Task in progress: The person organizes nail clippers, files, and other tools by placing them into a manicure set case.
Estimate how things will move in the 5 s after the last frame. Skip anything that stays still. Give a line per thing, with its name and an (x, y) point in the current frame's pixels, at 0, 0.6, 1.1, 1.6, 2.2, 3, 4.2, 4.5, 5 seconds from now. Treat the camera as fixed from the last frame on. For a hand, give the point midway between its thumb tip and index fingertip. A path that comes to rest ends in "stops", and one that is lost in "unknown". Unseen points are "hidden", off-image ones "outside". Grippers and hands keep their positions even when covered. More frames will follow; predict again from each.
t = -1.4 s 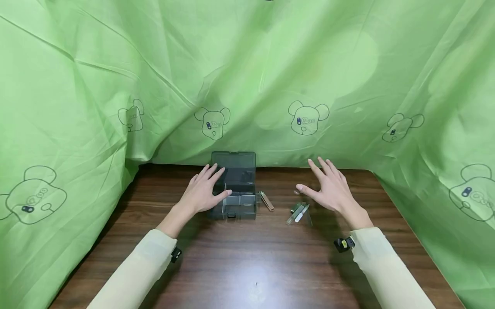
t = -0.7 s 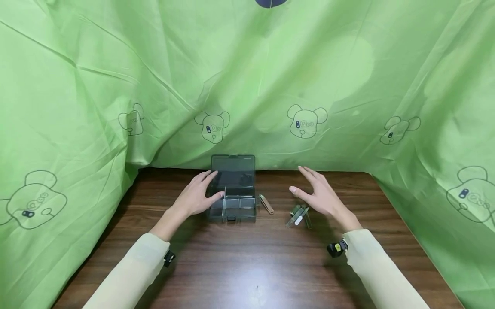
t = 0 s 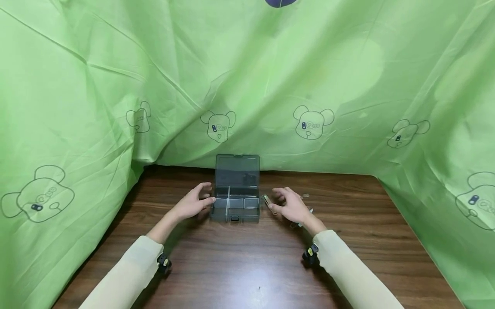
rose-gold nail clipper: (268, 203) (268, 202) (266, 196) (244, 191) (239, 191) (244, 199) stops
small silver nail clipper: (299, 212) (299, 212) (299, 212) (299, 212) (299, 212) (299, 212) (299, 212) (295, 210) (290, 207)
right hand: (271, 198) (268, 206) (267, 200) (244, 193) (238, 194) (272, 195) (293, 212) (292, 212) (289, 209)

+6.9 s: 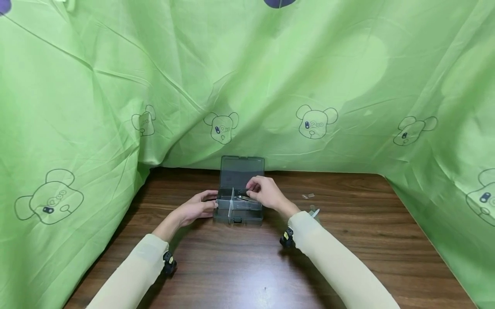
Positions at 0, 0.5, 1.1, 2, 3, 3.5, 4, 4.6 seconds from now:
clear glass nail file: (300, 222) (300, 222) (300, 222) (298, 220) (257, 202) (240, 205) (240, 207) (247, 217)
right hand: (246, 192) (276, 196) (301, 214) (300, 222) (260, 202) (241, 207) (240, 208) (272, 206)

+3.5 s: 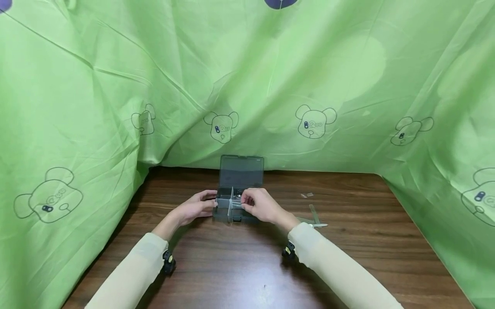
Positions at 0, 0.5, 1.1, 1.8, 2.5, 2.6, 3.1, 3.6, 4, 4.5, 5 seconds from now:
clear glass nail file: (240, 204) (239, 206) (246, 216) (246, 216) (246, 216) (246, 216) (246, 216) hidden hidden hidden hidden
white-tipped nail file: (317, 225) (317, 225) (317, 225) (317, 225) (311, 227) (310, 227) (288, 215) (255, 204) (239, 205) (238, 210) (241, 218)
right hand: (240, 206) (239, 207) (271, 205) (311, 222) (310, 229) (310, 229) (287, 218) (254, 205) (240, 206) (238, 208) (268, 205)

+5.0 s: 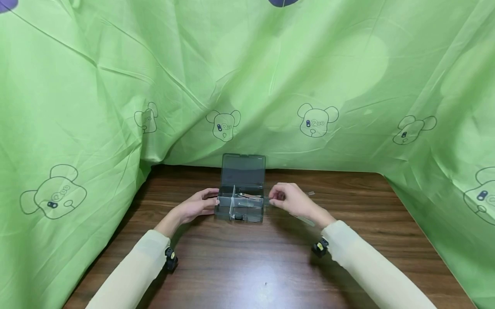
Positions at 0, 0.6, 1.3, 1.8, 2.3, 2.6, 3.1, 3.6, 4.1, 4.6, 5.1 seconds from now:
clear glass nail file: (305, 220) (299, 217) (298, 217) (282, 208) (258, 201) (246, 201) (242, 202) (247, 214) stops
right hand: (269, 203) (301, 218) (302, 220) (286, 212) (260, 205) (249, 204) (244, 205) (251, 205) (292, 208) (316, 213) (318, 218)

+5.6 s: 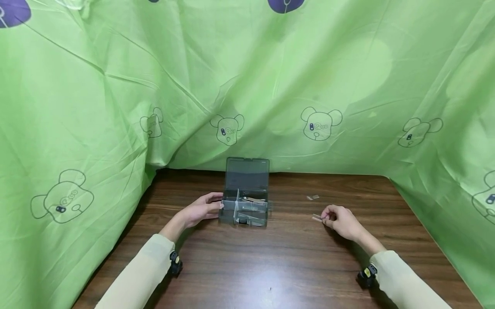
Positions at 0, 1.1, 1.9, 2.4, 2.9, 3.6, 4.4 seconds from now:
clear glass nail file: (321, 220) (265, 205) (247, 205) (246, 207) (249, 207) (251, 214) (251, 214)
right hand: (324, 221) (269, 209) (247, 208) (247, 209) (250, 208) (300, 196) (309, 200)

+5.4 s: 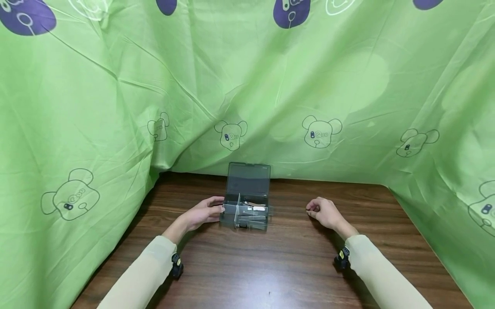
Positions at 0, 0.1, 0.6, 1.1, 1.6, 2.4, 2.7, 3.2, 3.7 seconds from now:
small clear plastic cap: (308, 211) (308, 211) (308, 212) (294, 208) (260, 205) (230, 206) (228, 207) (227, 207) hidden
right hand: (308, 212) (309, 213) (310, 214) (295, 209) (260, 207) (229, 210) (228, 211) (227, 210) (242, 208)

